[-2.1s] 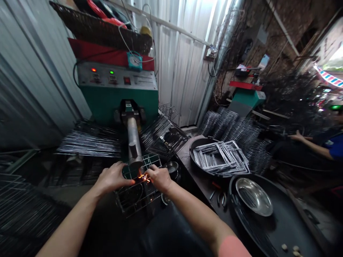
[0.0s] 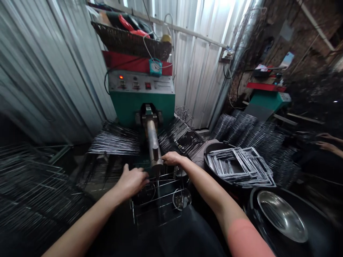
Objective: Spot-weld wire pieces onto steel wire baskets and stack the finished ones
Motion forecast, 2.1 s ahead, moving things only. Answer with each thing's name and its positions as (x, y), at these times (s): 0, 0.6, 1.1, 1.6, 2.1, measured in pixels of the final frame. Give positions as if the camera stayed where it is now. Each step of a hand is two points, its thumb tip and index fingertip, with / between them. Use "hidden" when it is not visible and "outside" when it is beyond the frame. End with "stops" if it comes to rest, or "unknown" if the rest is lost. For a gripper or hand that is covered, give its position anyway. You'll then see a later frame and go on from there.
steel wire basket: (158, 200) outside outside outside outside
wire basket frame: hidden (152, 205) (136, 224) (152, 248) outside
left hand: (145, 176)/(144, 179) outside unknown
right hand: (163, 163)/(162, 164) (161, 186)/(169, 188) (147, 206)/(155, 208) (166, 234)/(175, 233) outside/(166, 256)

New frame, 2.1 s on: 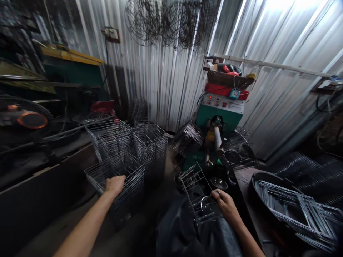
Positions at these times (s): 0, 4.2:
wire basket frame: (199, 194) (218, 213)
left hand: (127, 186)/(123, 184) (179, 197)/(181, 202)
right hand: (211, 191)/(213, 200) (265, 228)/(258, 231)

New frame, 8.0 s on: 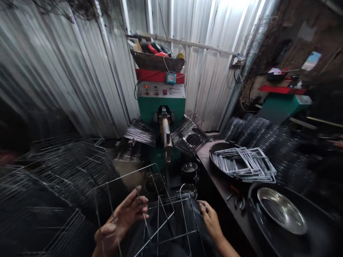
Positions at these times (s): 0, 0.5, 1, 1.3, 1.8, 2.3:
wire basket frame: (171, 225) (174, 236) (174, 237) (170, 234) (169, 237) (168, 241)
bent wire grid piece: (134, 207) (157, 182) (171, 222) (171, 231) (170, 234) (169, 237)
left hand: (114, 222)/(139, 189) (163, 210)/(164, 179) (147, 199)/(140, 191) (153, 202)/(151, 203) (149, 216)/(145, 208) (151, 218)/(145, 212)
right hand: (199, 203)/(194, 205) (196, 208)/(190, 192) (194, 197)/(189, 194) (192, 195)/(190, 193) (188, 198)/(185, 189) (189, 207)/(187, 196)

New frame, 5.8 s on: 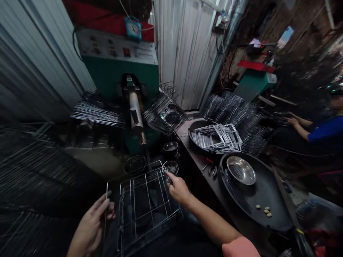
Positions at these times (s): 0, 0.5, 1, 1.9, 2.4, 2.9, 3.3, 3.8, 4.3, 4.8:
wire basket frame: (147, 207) (146, 209) (149, 209) hidden hidden (146, 212) (149, 221) (104, 194) (116, 181) (121, 172)
rectangular wire rim: (140, 207) (144, 209) (148, 208) hidden hidden hidden hidden hidden hidden hidden
right hand: (167, 183)/(162, 171) (171, 186)/(166, 174) (173, 190)/(167, 179) unknown

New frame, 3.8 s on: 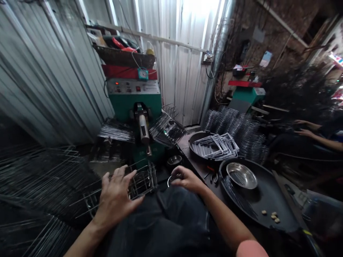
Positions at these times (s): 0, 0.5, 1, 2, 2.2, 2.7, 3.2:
wire basket frame: (121, 189) (128, 183) (131, 177) (133, 175) (133, 176) stops
left hand: (139, 191)/(134, 172) (142, 179)/(142, 165) (142, 174)/(143, 162) (143, 168)/(143, 158) stops
right hand: (171, 183)/(171, 176) (148, 176)/(145, 177) (149, 176)/(145, 173) (150, 170)/(146, 169) stops

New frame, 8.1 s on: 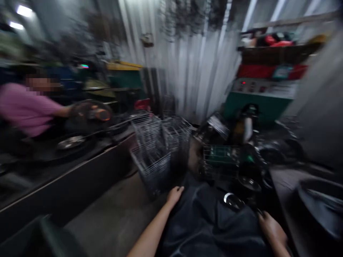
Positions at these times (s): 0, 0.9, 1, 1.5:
left hand: (186, 192)/(182, 191) (195, 205)/(190, 201) (194, 205)/(190, 201) (192, 203)/(189, 200)

